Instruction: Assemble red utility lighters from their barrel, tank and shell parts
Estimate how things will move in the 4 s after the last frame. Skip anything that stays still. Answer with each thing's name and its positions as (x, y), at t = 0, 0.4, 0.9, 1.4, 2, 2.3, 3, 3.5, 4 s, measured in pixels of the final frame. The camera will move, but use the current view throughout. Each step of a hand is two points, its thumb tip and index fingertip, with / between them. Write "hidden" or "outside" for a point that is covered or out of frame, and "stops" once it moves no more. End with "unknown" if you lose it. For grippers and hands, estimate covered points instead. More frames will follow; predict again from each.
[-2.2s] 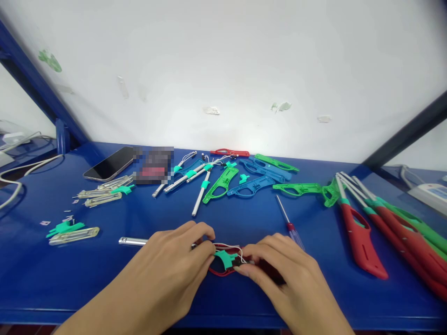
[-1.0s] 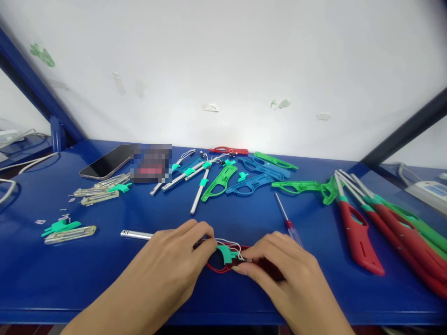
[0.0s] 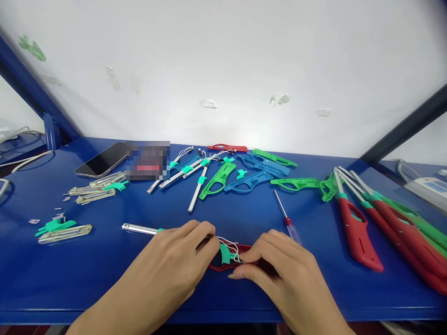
left hand: (192, 247)/(217, 251) (191, 244)/(218, 250) (189, 246)/(217, 250) (197, 243)/(216, 248) (216, 242)/(221, 244) (210, 245)/(221, 244) (217, 266)/(225, 247) (221, 265)/(227, 244) (218, 264)/(226, 248)
right hand: (234, 265)/(244, 271) (233, 262)/(242, 267) (238, 259)/(239, 263) (244, 253)/(233, 252) (242, 257)/(234, 257) (241, 258)/(234, 255) (245, 252)/(240, 262) (249, 255)/(239, 264) (253, 256)/(239, 265)

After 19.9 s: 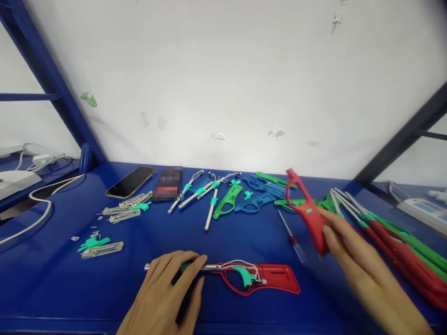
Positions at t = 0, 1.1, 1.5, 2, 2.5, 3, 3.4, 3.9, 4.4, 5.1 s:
red lighter shell cover half: (309, 212) (259, 224) (259, 224) (259, 224) (259, 224) (259, 224) (259, 224) (259, 224) (259, 225) (267, 278)
left hand: (195, 278)/(205, 256) (221, 263)/(235, 262) (222, 264)/(235, 266) (223, 265)/(235, 268) (222, 267)/(233, 271) (223, 266)/(231, 268) (222, 270)/(233, 268) (222, 274)/(234, 269) (212, 272)/(225, 255) (213, 274)/(217, 244)
right hand: (322, 230)/(309, 207) (254, 273)/(241, 256) (253, 276)/(241, 268) (255, 277)/(239, 269) (259, 281)/(245, 264) (261, 281)/(251, 273) (262, 276)/(250, 272) (282, 252)/(273, 257) (269, 243)/(263, 230) (292, 299)/(277, 282)

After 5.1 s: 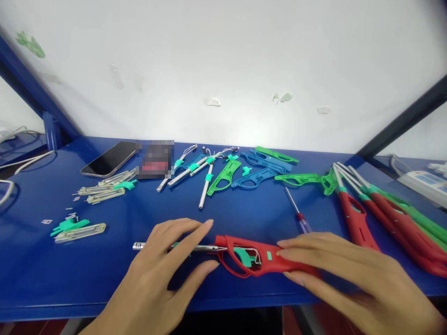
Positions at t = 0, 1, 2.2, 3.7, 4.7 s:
red lighter shell cover half: (267, 258) (259, 255) (259, 254) (258, 259) (260, 258)
left hand: (207, 256)/(211, 224) (198, 258)/(216, 245) (199, 257)/(219, 245) (183, 260)/(216, 239) (208, 266)/(227, 242)
right hand: (294, 277)/(278, 260) (286, 267)/(262, 256) (273, 261)/(259, 253) (262, 273)/(258, 252) (266, 262)/(261, 251)

